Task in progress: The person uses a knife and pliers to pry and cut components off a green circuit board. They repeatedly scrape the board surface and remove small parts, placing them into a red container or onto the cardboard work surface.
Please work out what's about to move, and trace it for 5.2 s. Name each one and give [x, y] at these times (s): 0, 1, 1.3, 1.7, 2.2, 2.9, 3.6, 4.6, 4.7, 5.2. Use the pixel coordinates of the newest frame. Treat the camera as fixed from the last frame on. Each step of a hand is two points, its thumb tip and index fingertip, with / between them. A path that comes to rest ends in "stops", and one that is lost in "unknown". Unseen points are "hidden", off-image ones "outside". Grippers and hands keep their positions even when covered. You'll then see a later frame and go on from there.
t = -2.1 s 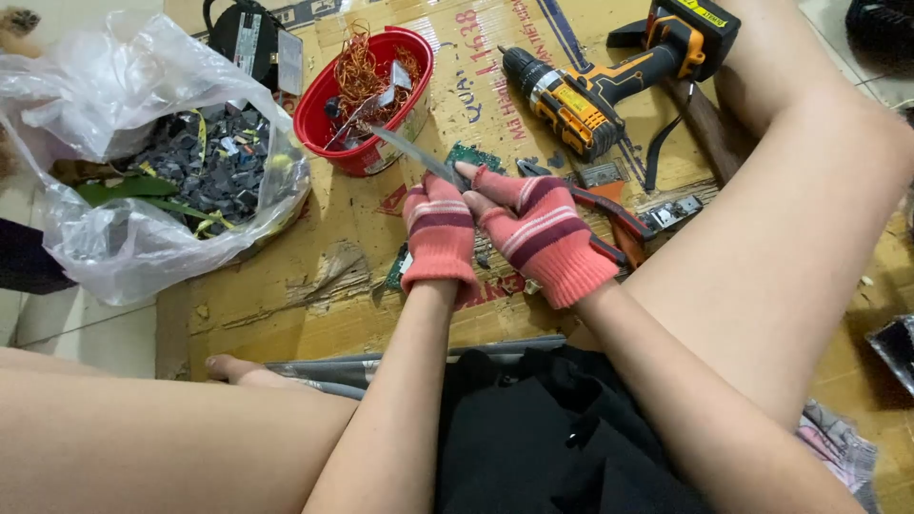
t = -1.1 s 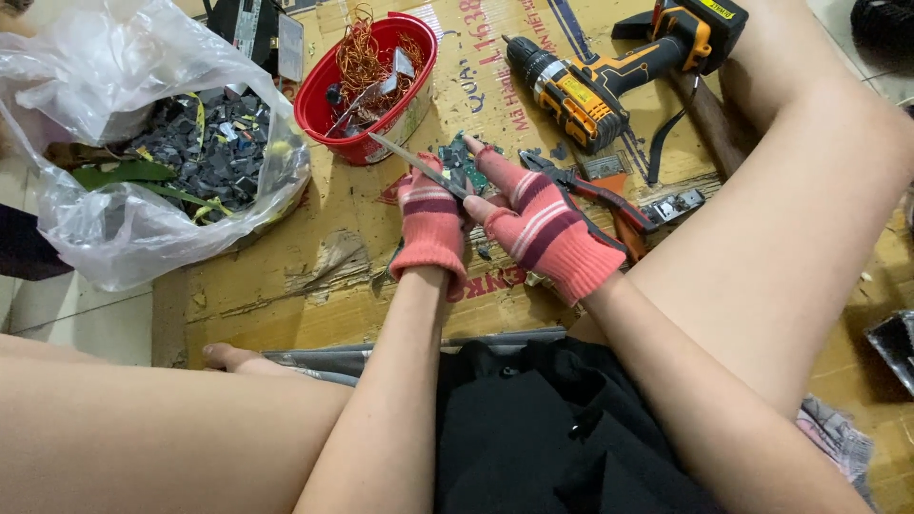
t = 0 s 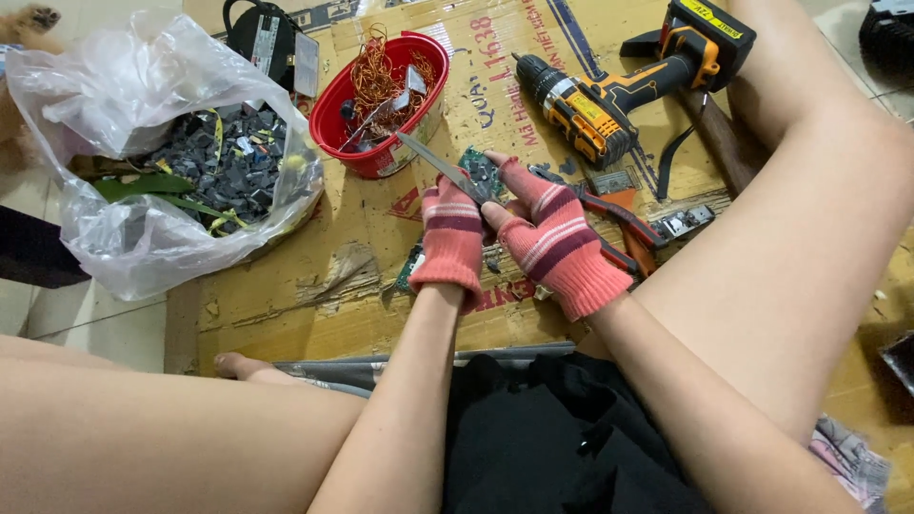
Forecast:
knife with yellow handle: [477, 194] [482, 202] [472, 202] [451, 203] [444, 205] [478, 214] stops
red and black pliers: [590, 203] [590, 203] [590, 203] [590, 203] [590, 203] [565, 206] [548, 180] [479, 230] [479, 230] [491, 225]
small gray electronic component: [478, 183] [489, 188] [483, 188] [469, 191] [463, 199] [461, 197] [439, 167] [426, 160] [431, 159] [447, 167]
left hand: [449, 167]/[463, 185] [449, 180]/[464, 198] [441, 182]/[459, 200] [433, 176]/[452, 194] [435, 177]/[456, 196] [442, 175]/[474, 212] [412, 160]/[444, 182] [416, 144]/[411, 163] [419, 145]/[419, 164] [466, 169]/[432, 168]
right hand: [489, 204]/[479, 154] [478, 214]/[473, 165] [476, 213]/[478, 169] [475, 218]/[460, 176] [456, 215]/[462, 192] [527, 211]/[533, 181] [552, 224]/[561, 206] [492, 263]/[481, 271] [495, 265]/[480, 268] [494, 265]/[491, 239]

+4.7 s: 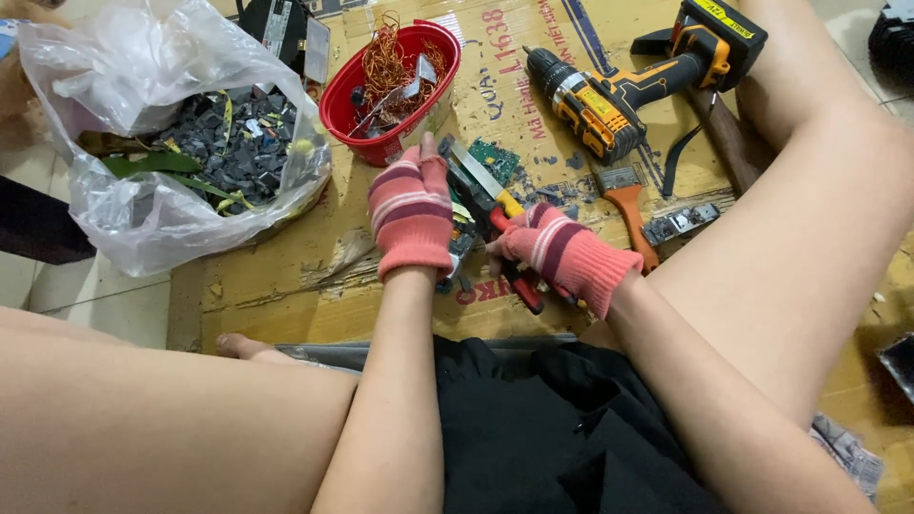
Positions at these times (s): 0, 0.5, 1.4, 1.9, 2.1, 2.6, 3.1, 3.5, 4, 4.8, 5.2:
red and black pliers: [494, 218] [505, 215] [515, 202] [511, 200] [508, 205] [526, 196] [544, 186] [527, 201] [471, 254] [390, 167] [464, 139]
small gray electronic component: [444, 148] [459, 157] [454, 149] [454, 151] [453, 152] [456, 148] [476, 159] [470, 163] [456, 150] [427, 192] [433, 195]
left hand: [434, 133]/[431, 154] [479, 160]/[444, 158] [429, 120]/[448, 165] [428, 119]/[454, 162] [428, 122]/[458, 166] [483, 150]/[470, 182] [457, 132]/[470, 174] [455, 142]/[467, 169] [429, 128]/[446, 178] [388, 181]/[422, 195] [396, 198]/[432, 193]
right hand: [505, 257]/[489, 260] [503, 257]/[500, 232] [516, 239]/[496, 209] [505, 244]/[490, 193] [496, 230]/[492, 213] [490, 210]/[485, 222] [530, 230]/[527, 191] [537, 226]/[533, 197] [533, 271]/[514, 244] [458, 155]/[447, 162] [545, 187]/[538, 123]

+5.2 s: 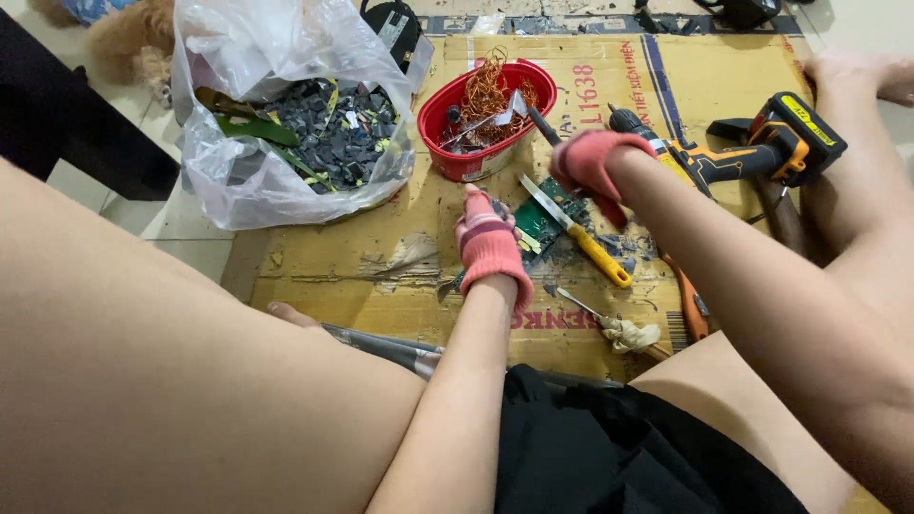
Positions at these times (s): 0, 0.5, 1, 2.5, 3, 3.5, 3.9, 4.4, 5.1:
knife with yellow handle: [576, 230] [576, 230] [586, 179] [584, 182] [581, 188] [602, 186] [605, 187] [605, 180] [595, 177]
red and black pliers: [568, 157] [625, 188] [719, 205] stops
small gray electronic component: [494, 204] [489, 191] [502, 178] [547, 173] [543, 172] [554, 177] [552, 176] [557, 173] [550, 183]
left hand: [459, 200]/[495, 202] [463, 173]/[499, 196] [514, 179]/[518, 188] [553, 166]/[530, 162] [535, 162]/[509, 169] [564, 177]/[550, 165] [565, 179]/[555, 165] [567, 181]/[560, 162] [567, 187]/[554, 167]
right hand: [606, 220]/[609, 160] [607, 257]/[592, 233] [589, 207]/[586, 192] [577, 199]/[567, 168] [571, 201]/[567, 170] [585, 188]/[577, 164] [589, 185]/[581, 155] [585, 183]/[575, 153] [576, 195]/[572, 177]

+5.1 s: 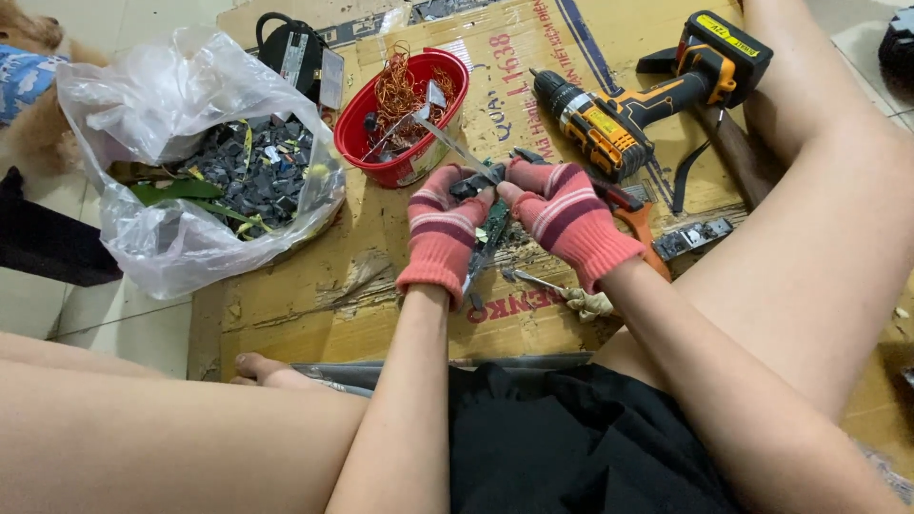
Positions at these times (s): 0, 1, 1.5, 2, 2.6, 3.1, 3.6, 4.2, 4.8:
knife with yellow handle: [493, 176] [509, 179] [481, 194] [521, 178] [506, 196] [488, 179] [495, 172] [498, 181] [488, 189]
left hand: [495, 182]/[479, 165] [461, 166]/[464, 162] [452, 145]/[483, 177] [485, 164]/[487, 165] [491, 175]/[485, 172] [481, 174]/[469, 175] [455, 169]/[444, 181] [460, 163]/[459, 166] [468, 179]/[459, 170]
right hand: [497, 191]/[494, 172] [520, 185]/[496, 156] [496, 201]/[482, 160] [532, 167]/[504, 156] [516, 199]/[494, 180] [500, 198]/[496, 183] [505, 177]/[483, 177] [505, 185]/[492, 170] [507, 207]/[483, 185]

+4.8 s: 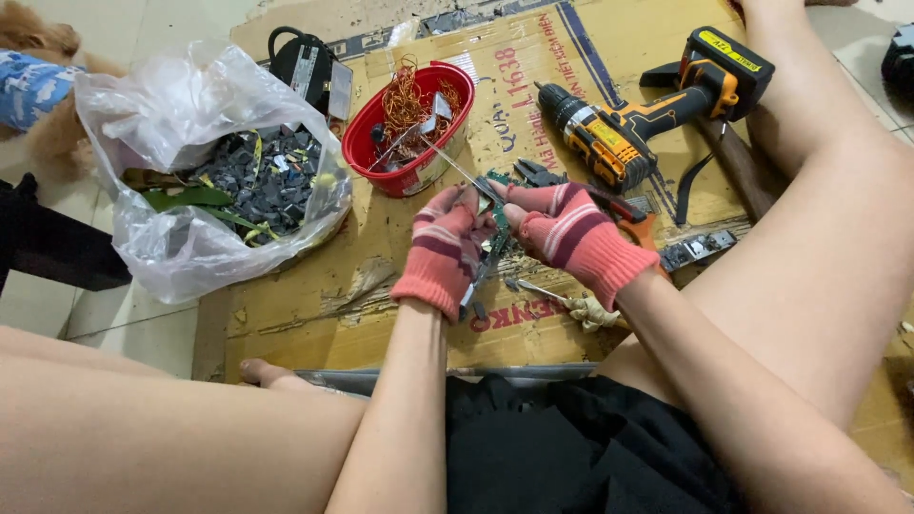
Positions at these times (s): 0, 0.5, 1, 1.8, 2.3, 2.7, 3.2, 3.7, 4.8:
knife with yellow handle: [493, 200] [534, 184] [552, 210] [516, 206] [506, 207] [503, 203] [498, 192] [494, 193] [542, 192]
small gray electronic component: [484, 197] [492, 186] [484, 192] [485, 191] [484, 191] [482, 189] [478, 182] [475, 179] [475, 174]
left hand: [473, 190]/[464, 181] [475, 175]/[470, 174] [505, 195]/[485, 182] [500, 195]/[491, 185] [485, 199]/[478, 184] [490, 207]/[481, 189] [495, 192]/[474, 191] [509, 179]/[474, 195] [489, 185]/[480, 167]
right hand: [511, 218]/[488, 196] [526, 195]/[526, 183] [550, 228]/[552, 205] [519, 211]/[502, 179] [515, 224]/[490, 187] [504, 217]/[502, 186] [502, 207]/[491, 183] [498, 205]/[494, 181] [540, 187]/[539, 188]

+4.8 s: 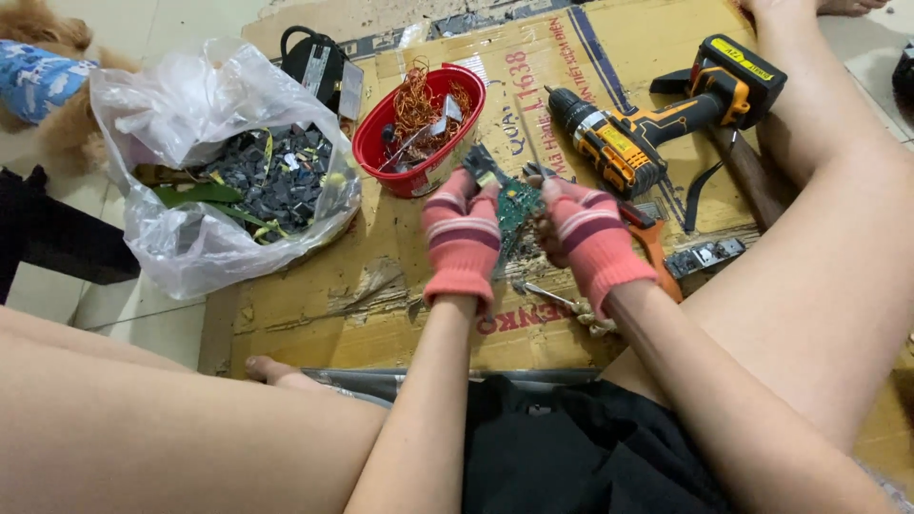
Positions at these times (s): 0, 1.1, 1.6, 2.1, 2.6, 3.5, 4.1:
knife with yellow handle: [548, 187] [563, 186] [558, 224] [559, 237] stops
small gray electronic component: [481, 168] [451, 193] [442, 199] [469, 233] [541, 287] [546, 293] [549, 290]
screwdriver with cloth-wrapped handle: [586, 311] [586, 311] [586, 311] [598, 305] [610, 298] [606, 308] [606, 307]
left hand: [495, 180]/[486, 162] [458, 188]/[437, 199] [448, 192]/[440, 206] [494, 235]/[474, 230] [544, 294]/[530, 284] [557, 298]/[535, 288] [558, 302]/[536, 289]
right hand: [547, 182]/[546, 183] [552, 198]/[548, 184] [570, 235]/[576, 221] [569, 255]/[572, 243] [616, 306]/[590, 270] [601, 320]/[591, 294] [612, 320]/[595, 296]

